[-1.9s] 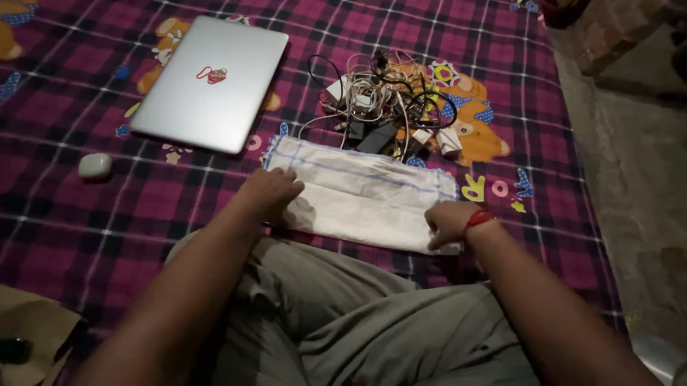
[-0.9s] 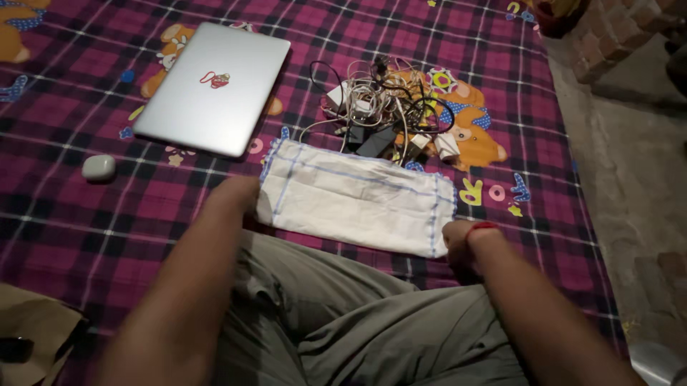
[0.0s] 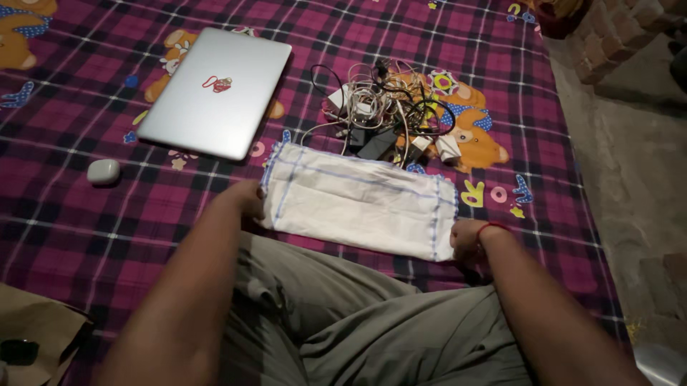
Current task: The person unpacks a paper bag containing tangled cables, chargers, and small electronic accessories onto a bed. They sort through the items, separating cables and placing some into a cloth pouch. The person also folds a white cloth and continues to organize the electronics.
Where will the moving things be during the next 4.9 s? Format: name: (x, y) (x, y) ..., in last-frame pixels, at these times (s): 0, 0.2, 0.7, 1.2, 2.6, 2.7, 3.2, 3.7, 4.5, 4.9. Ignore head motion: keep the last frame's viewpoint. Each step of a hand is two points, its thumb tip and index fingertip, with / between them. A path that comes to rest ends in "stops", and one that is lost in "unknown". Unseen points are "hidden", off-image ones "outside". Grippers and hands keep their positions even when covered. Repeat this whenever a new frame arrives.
white cloth with blue stripes: (359, 203) (358, 203) (355, 203) (355, 200) (364, 177) (365, 175) (365, 168) (365, 165) (366, 166) (372, 174)
left hand: (264, 216)/(262, 209) (260, 224)/(255, 221) (254, 220)/(245, 224) (259, 215)/(247, 220) (260, 138)/(255, 143) (268, 132)/(264, 137) (282, 121)/(272, 116) (287, 171)/(294, 159) (276, 151)/(276, 146) (266, 135)/(269, 127)
right hand: (460, 258)/(462, 250) (460, 255)/(464, 250) (459, 264)/(465, 258) (456, 264)/(454, 259) (472, 191)/(468, 188) (471, 185)/(469, 184) (462, 173)/(465, 173) (441, 211)/(440, 198) (458, 185)/(456, 184) (476, 175)/(468, 167)

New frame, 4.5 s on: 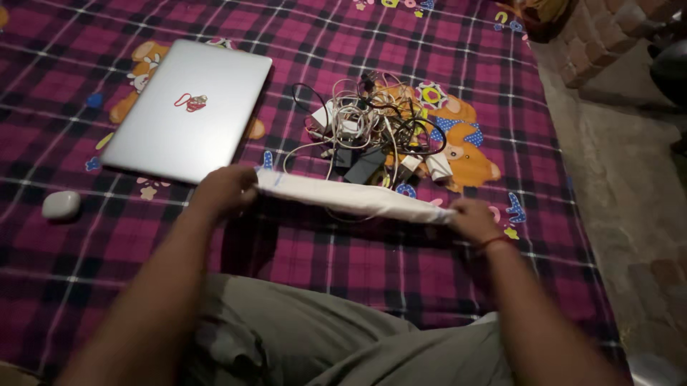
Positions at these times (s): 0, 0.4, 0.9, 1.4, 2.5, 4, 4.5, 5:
white cloth with blue stripes: (352, 198) (358, 207) (344, 218) (334, 230) (382, 238) (402, 219) (406, 228) (401, 237)
left hand: (252, 189)/(252, 183) (240, 172)/(243, 162) (249, 213)/(237, 210) (244, 187)/(241, 187) (365, 255)/(370, 221) (418, 236)/(402, 226) (402, 263)/(381, 208) (383, 250)/(386, 229)
right hand: (450, 213)/(447, 212) (468, 203)/(459, 194) (436, 224)/(440, 225) (426, 238)/(425, 218) (416, 236)/(419, 226) (410, 188)/(397, 210) (405, 216)/(393, 216) (410, 228)/(404, 224)

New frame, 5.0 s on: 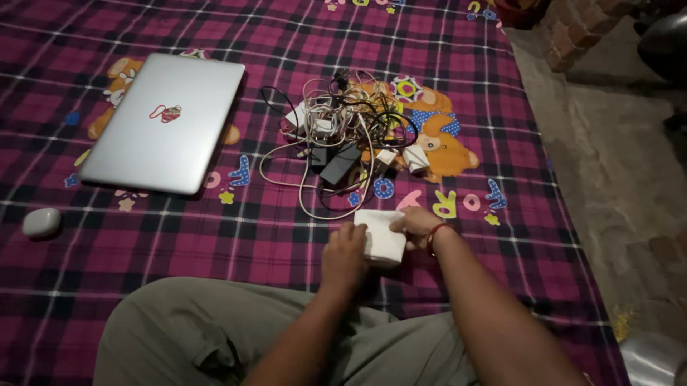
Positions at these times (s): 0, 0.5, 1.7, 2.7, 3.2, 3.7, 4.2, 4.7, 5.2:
white cloth with blue stripes: (380, 236) (377, 236) (239, 201) (217, 210) stops
white USB cable: hidden hidden hidden (303, 160) (305, 161) (310, 143) (339, 167) (384, 127) (448, 69)
left hand: (362, 249)/(363, 228) (375, 257)/(363, 244) (217, 201)/(222, 198) (302, 180)/(300, 172) (308, 195)/(308, 181) (307, 187)/(315, 175) (333, 153)/(333, 142) (338, 35)/(338, 37) outside
right hand: (392, 226)/(386, 223) (387, 213)/(381, 203) (332, 222)/(326, 215) (322, 140)/(322, 137) (307, 139)/(307, 132) (328, 136)/(324, 120) (353, 213)/(350, 198) (408, 179)/(403, 185) (435, 168)/(425, 172)

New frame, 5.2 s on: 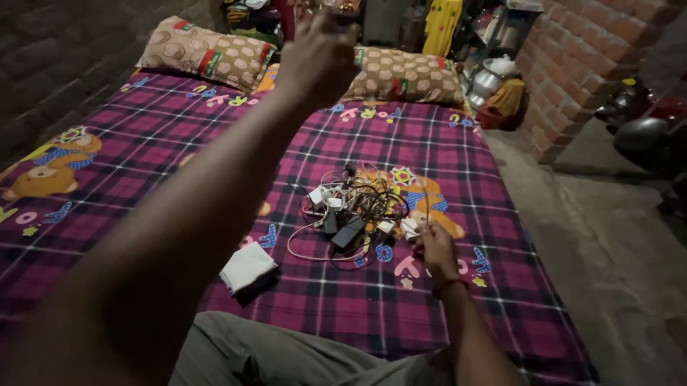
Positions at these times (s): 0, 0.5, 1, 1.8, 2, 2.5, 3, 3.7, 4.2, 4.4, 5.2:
white cloth with blue stripes: (248, 268) (248, 268) (248, 268) (248, 268) (248, 268) (235, 261) (259, 199) (385, 222) (405, 211) (429, 215) (450, 195)
white USB cable: (413, 155) (325, 264) (358, 179) (291, 319) (303, 347) (297, 341) (291, 339) (309, 344) (309, 340) (356, 285) (404, 252)
left hand: (363, 56)/(351, 65) (384, 158)/(386, 159) (335, 188)/(335, 185) (299, 256)/(306, 257) (307, 267)/(313, 263) (314, 280)/(317, 278) (309, 267)/(316, 264) (353, 241)/(357, 237) (371, 197)/(371, 162) (377, 186)/(361, 160) (331, 194)/(342, 176)
right hand: (420, 227)/(415, 232) (382, 159)/(382, 129) (371, 170)/(366, 176) (285, 274)/(286, 271) (267, 232)/(265, 231) (247, 264)/(260, 253) (277, 201)/(276, 200) (403, 212)/(389, 204) (415, 179)/(405, 170) (411, 198)/(400, 195) (464, 177)/(457, 176)

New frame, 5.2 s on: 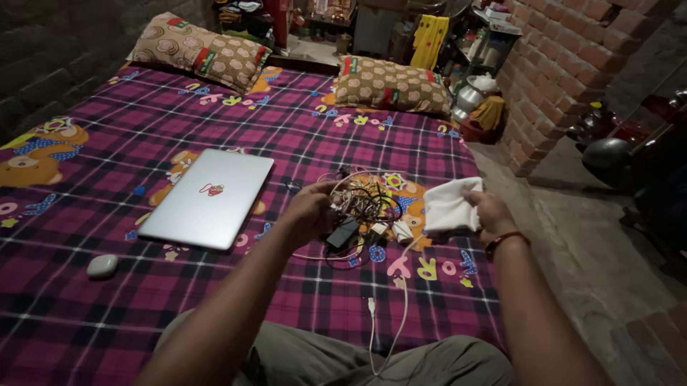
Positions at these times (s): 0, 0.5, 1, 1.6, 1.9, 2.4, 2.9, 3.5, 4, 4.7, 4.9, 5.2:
white cloth with blue stripes: (452, 207) (364, 192) (363, 202) (388, 166) (398, 170) (400, 172) (379, 171) (400, 165) (385, 164) (382, 164) (386, 165) (416, 162)
white USB cable: (406, 263) (353, 339) (394, 302) (413, 270) (418, 257) (425, 241) (418, 225) (365, 159) (370, 162) (370, 163) (374, 159) (353, 162)
left hand: (338, 203)/(348, 184) (370, 196)/(373, 184) (361, 195)/(360, 155) (353, 150)/(355, 131) (341, 164)/(343, 164) (346, 161)/(353, 166) (372, 158)/(369, 166) (319, 173)/(324, 182) (366, 158)/(363, 169) (364, 158)/(363, 165) (372, 152)/(370, 167) (319, 165)/(314, 186)
right hand: (464, 190)/(456, 190) (363, 216)/(366, 192) (367, 209)/(357, 175) (389, 169)/(382, 159) (394, 170)/(388, 164) (398, 169)/(391, 159) (381, 172)/(377, 162) (400, 163)/(392, 154) (390, 167)/(387, 159) (389, 167)/(380, 156) (396, 167)/(386, 154) (418, 157)/(407, 148)

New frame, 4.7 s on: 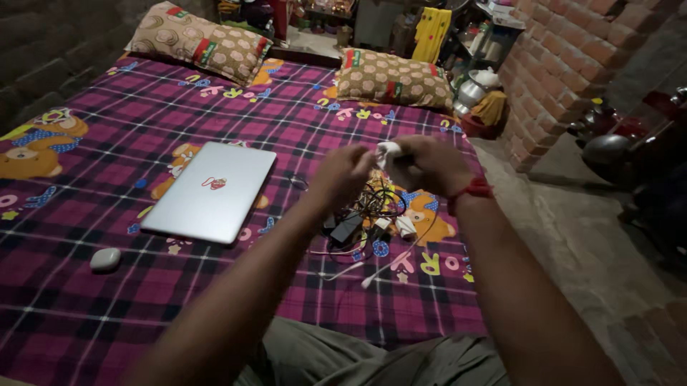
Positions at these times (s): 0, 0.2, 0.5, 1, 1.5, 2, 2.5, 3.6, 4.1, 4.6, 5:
white cloth with blue stripes: (390, 158) (394, 159) (423, 156) (402, 153) (433, 158) (397, 166) (426, 156) (426, 185) (408, 207) (408, 208) (372, 211)
white USB cable: (377, 157) (381, 153) (359, 155) (386, 150) (345, 153) (376, 159) (368, 162) (354, 146) (355, 152) (331, 142) (296, 139)
left hand: (371, 151)/(370, 159) (379, 146)/(377, 161) (326, 158)/(320, 179) (392, 140)/(390, 148) (328, 154)/(327, 168) (385, 157)/(379, 162) (367, 162)/(365, 167) (347, 145)/(345, 154) (344, 158)/(347, 161) (328, 143)/(319, 143) (354, 144)/(367, 163)
right hand: (395, 161)/(387, 150) (402, 161)/(393, 148) (424, 151)/(413, 142) (398, 153)/(394, 143) (438, 152)/(426, 141) (403, 170)/(392, 156) (435, 154)/(427, 146) (450, 159)/(418, 162) (395, 183)/(384, 194) (400, 182)/(385, 193) (364, 190)/(354, 198)

